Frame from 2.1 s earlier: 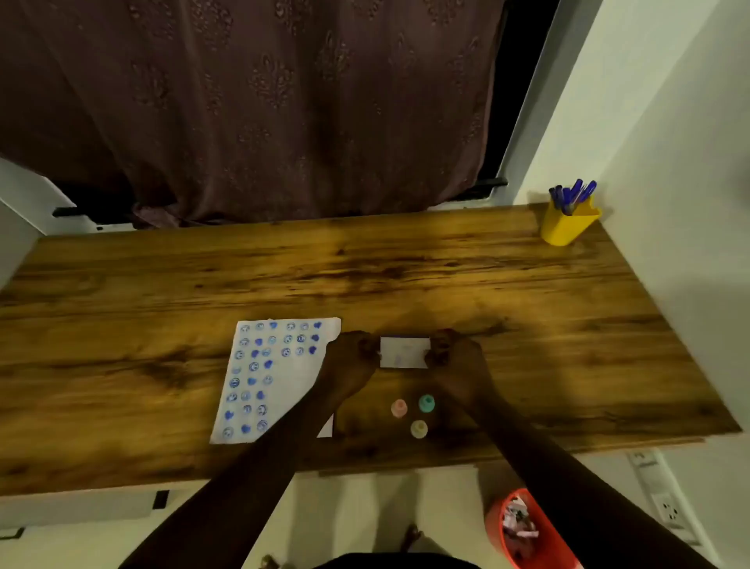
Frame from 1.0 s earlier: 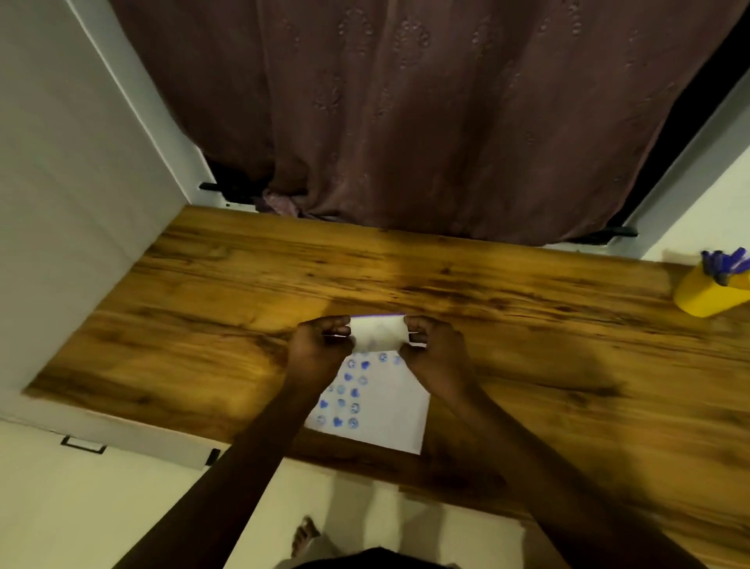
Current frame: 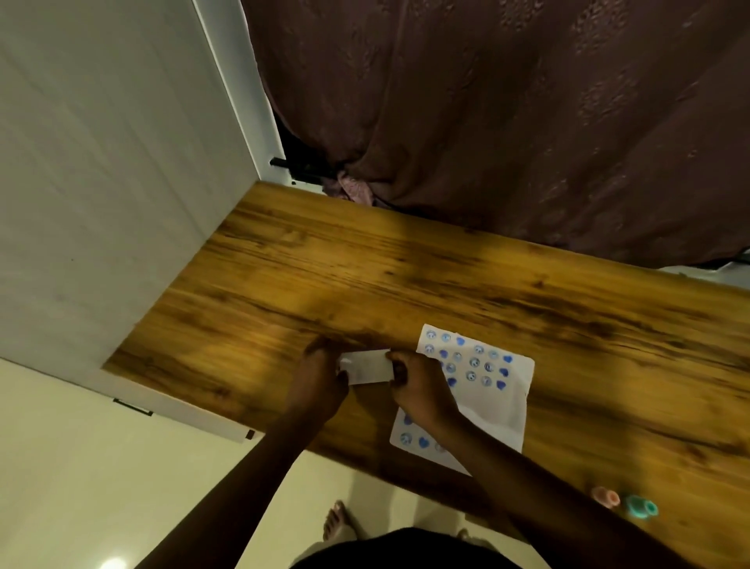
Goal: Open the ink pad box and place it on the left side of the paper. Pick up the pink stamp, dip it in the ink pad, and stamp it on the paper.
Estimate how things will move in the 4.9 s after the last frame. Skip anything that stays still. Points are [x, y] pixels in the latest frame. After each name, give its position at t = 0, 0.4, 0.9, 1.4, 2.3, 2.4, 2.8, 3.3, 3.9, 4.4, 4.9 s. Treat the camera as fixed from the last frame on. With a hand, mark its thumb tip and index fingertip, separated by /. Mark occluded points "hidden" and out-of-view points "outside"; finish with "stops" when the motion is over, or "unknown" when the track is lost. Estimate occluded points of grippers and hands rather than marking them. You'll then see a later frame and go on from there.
ink pad box with white lid: [367, 367] [374, 367] [369, 363] [367, 352] [387, 357] [364, 350] stops
pink stamp: [605, 497] [605, 497] [605, 497] [605, 497] [605, 497] [605, 497] [602, 493] [598, 487] [543, 418] [487, 387] [374, 358]
pink stamp cap: hidden hidden hidden hidden hidden hidden hidden hidden [538, 415] [447, 374] [327, 353]
left hand: [344, 371]/[345, 352] [367, 380]/[369, 354] [360, 349]/[373, 339] [356, 328]/[362, 312] [399, 339]/[404, 325] [429, 356]/[434, 345] [523, 421]/[529, 412] [549, 450]/[556, 439] [535, 425]/[547, 399] [451, 385]/[451, 366] [330, 363]/[331, 350]
right hand: [393, 378]/[390, 352] [392, 380]/[395, 348] [394, 367]/[395, 350] [397, 373]/[396, 348] [445, 383]/[447, 361] [476, 396]/[477, 375] [589, 474]/[586, 443] [611, 492]/[599, 485] [562, 416]/[558, 420] [490, 395]/[493, 375] [371, 356]/[370, 353]

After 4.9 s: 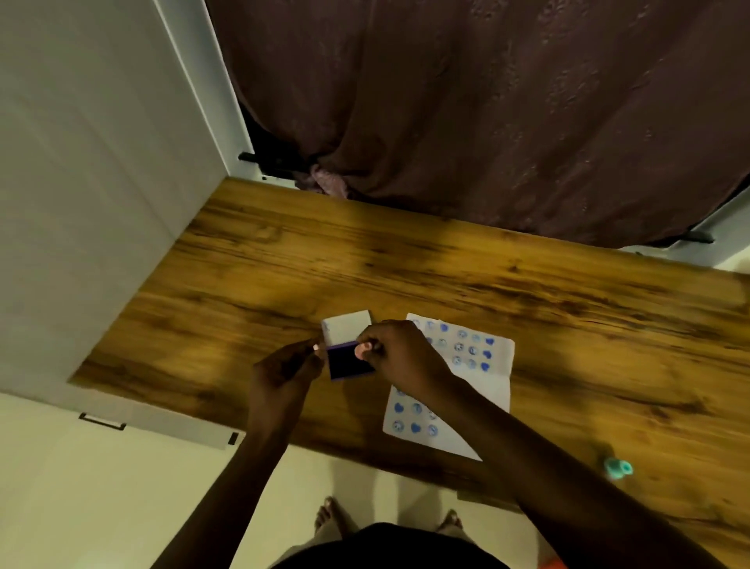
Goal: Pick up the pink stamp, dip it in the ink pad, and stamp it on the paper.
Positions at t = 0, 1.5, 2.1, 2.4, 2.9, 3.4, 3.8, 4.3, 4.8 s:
pink stamp: [363, 350] [456, 360] [460, 371] [459, 371] [472, 359] [487, 396] [497, 405] [580, 406] [649, 428]
pink stamp cap: [316, 347] [357, 363] [368, 364] [374, 366] [413, 371] [471, 393] [489, 401] hidden hidden
left hand: [320, 357]/[320, 344] [360, 370]/[358, 355] [371, 373]/[366, 355] [375, 377]/[372, 357] [415, 382]/[418, 363] [466, 402]/[473, 381] [488, 407]/[501, 382] [528, 418]/[536, 398] [536, 423]/[557, 409]
right hand: [361, 347]/[359, 344] [454, 360]/[456, 346] [457, 372]/[459, 364] [455, 370]/[459, 362] [469, 357]/[476, 357] [491, 403]/[495, 386] [503, 409]/[502, 393] [583, 412]/[594, 403] [661, 429]/[659, 442]

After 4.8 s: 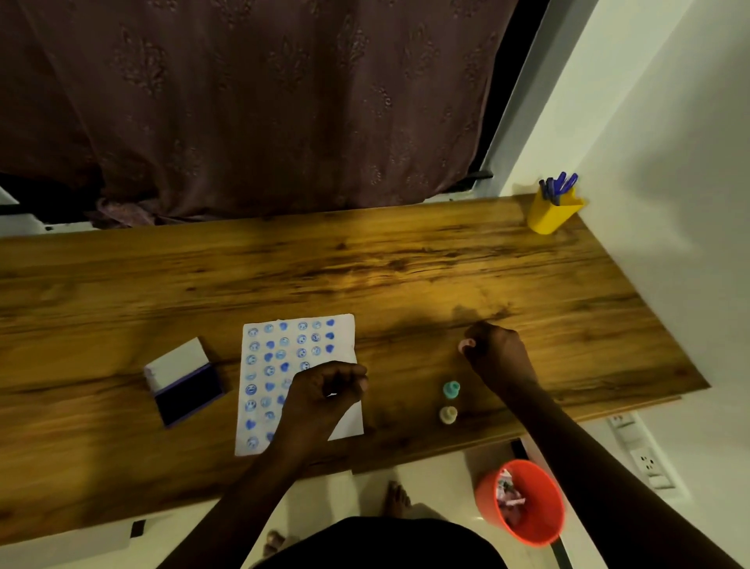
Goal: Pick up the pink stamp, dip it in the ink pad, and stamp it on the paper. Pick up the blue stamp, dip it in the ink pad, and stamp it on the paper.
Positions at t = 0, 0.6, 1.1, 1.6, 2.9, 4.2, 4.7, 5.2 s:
turquoise blue stamp: [451, 389] [451, 389] [402, 365] [300, 370] [190, 388] [316, 357] [317, 358] [306, 346]
turquoise blue stamp cap: hidden hidden hidden [294, 369] [126, 413] [213, 379] [212, 377] [251, 371]
left hand: [362, 383]/[366, 364] [371, 380]/[376, 365] [359, 374]/[358, 349] [295, 379]/[289, 353] [125, 425]/[128, 408] [217, 389]/[213, 378] [220, 385]/[214, 373] [256, 385]/[252, 364]
right hand: [471, 343]/[472, 354] [443, 382]/[456, 369] [409, 353]/[416, 369] [310, 369]/[310, 359] [191, 387]/[184, 373] [316, 364]/[316, 354] [314, 365]/[315, 346] [309, 346]/[314, 335]

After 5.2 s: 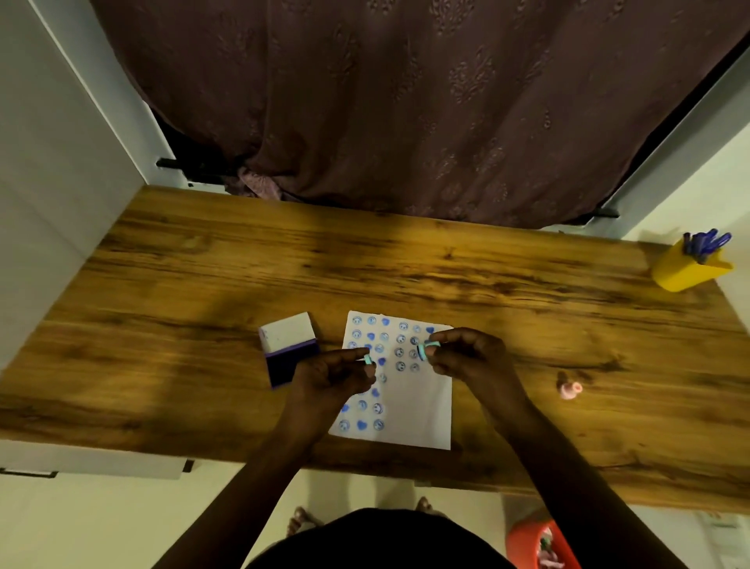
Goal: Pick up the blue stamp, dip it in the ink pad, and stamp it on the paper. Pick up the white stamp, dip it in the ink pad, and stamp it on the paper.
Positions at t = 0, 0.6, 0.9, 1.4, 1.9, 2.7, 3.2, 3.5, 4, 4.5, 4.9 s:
turquoise blue stamp: [427, 350] [429, 373] [438, 376] [495, 378] [605, 395] [591, 398] stops
white stamp: [549, 455] [549, 455] [549, 455] [549, 455] [549, 455] [549, 455] [531, 440] [488, 400] [434, 384] [356, 355] [304, 360]
turquoise blue stamp cap: [367, 359] [417, 371] [428, 375] hidden hidden hidden hidden hidden hidden hidden hidden
white stamp cap: hidden hidden hidden hidden hidden hidden hidden [476, 398] [426, 382] [327, 376] [279, 386]
left hand: [370, 374]/[369, 353] [413, 379]/[424, 353] [424, 383]/[438, 357] [459, 396]/[465, 369] [476, 400]/[489, 382] [478, 404]/[487, 386] [469, 413]/[482, 392] [465, 408]/[474, 381] [422, 396]/[425, 361] [328, 388]/[329, 378] [277, 395]/[281, 386]
right hand: [428, 351]/[431, 341] [437, 380]/[435, 360] [445, 379]/[442, 364] [500, 384]/[504, 367] [608, 400]/[610, 386] [573, 418]/[582, 405] [532, 439]/[537, 443] [497, 395]/[494, 393] [443, 385]/[438, 371] [359, 358]/[350, 342] [307, 359]/[300, 351]

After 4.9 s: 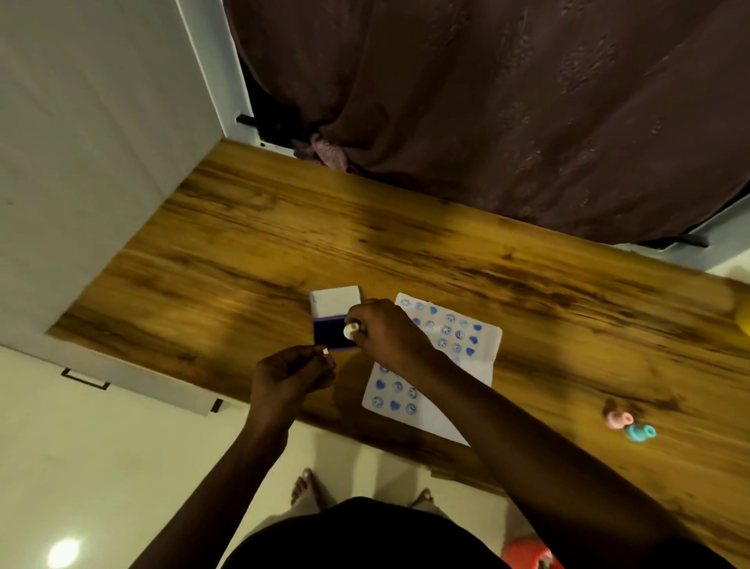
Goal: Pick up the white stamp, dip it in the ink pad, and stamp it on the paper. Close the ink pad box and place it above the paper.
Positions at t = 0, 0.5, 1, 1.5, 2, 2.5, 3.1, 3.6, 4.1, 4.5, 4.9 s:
white stamp: [352, 331] [347, 332] [354, 322] [479, 361] [473, 364] [484, 354] [491, 375] [501, 382] [634, 383] [638, 403] [633, 403]
white stamp cap: [326, 351] [323, 348] [337, 345] [382, 347] [385, 349] [402, 348] [477, 370] [492, 378] hidden hidden hidden
left hand: [323, 358]/[328, 351] [319, 357]/[325, 351] [333, 353]/[338, 345] [381, 357]/[378, 349] [384, 358]/[382, 350] [401, 360]/[402, 348] [468, 381]/[486, 357] [483, 390]/[495, 363] [516, 397]/[522, 380] [521, 400]/[535, 389] [510, 396]/[527, 385]
right hand: [355, 331]/[348, 322] [347, 331]/[342, 321] [358, 322]/[354, 313] [475, 367]/[481, 354] [470, 364]/[474, 356] [481, 355]/[490, 350] [492, 383]/[494, 363] [508, 384]/[507, 373] [635, 385]/[633, 377] [639, 408]/[638, 405] [636, 399]/[641, 378]

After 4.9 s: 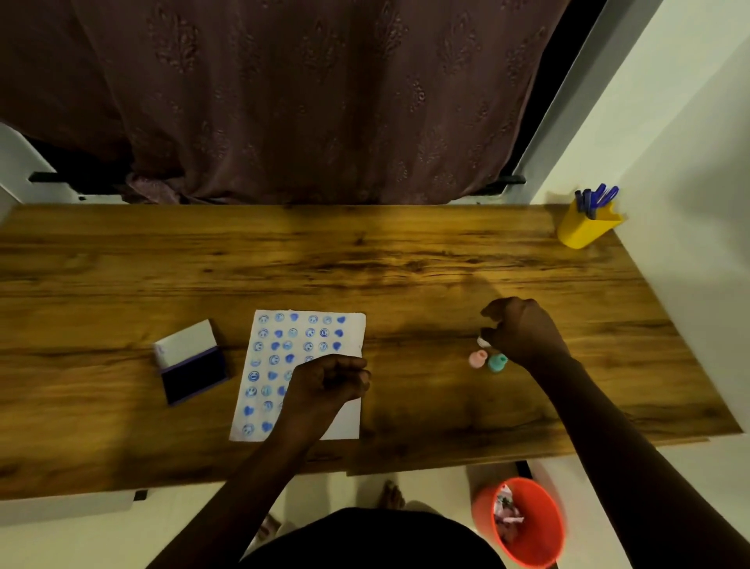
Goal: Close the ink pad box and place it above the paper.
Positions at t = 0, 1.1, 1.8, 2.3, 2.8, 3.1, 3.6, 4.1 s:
ink pad box with white lid: [191, 361] [191, 361] [192, 361] [192, 361] [194, 369] [198, 376] [203, 379] [209, 369]
left hand: [362, 377]/[367, 362] [144, 370]/[143, 360] [136, 352]/[152, 351] [131, 355]/[149, 345] [128, 366]/[150, 359] [150, 386]/[159, 383] [169, 395]/[166, 388] [179, 389]/[166, 372]
right hand: [481, 335]/[484, 315] [230, 330]/[239, 320] [214, 336]/[212, 331] [220, 339]/[211, 334] [224, 343]/[217, 346] [219, 355]/[217, 354] [220, 370]/[218, 355] [229, 357]/[227, 343]

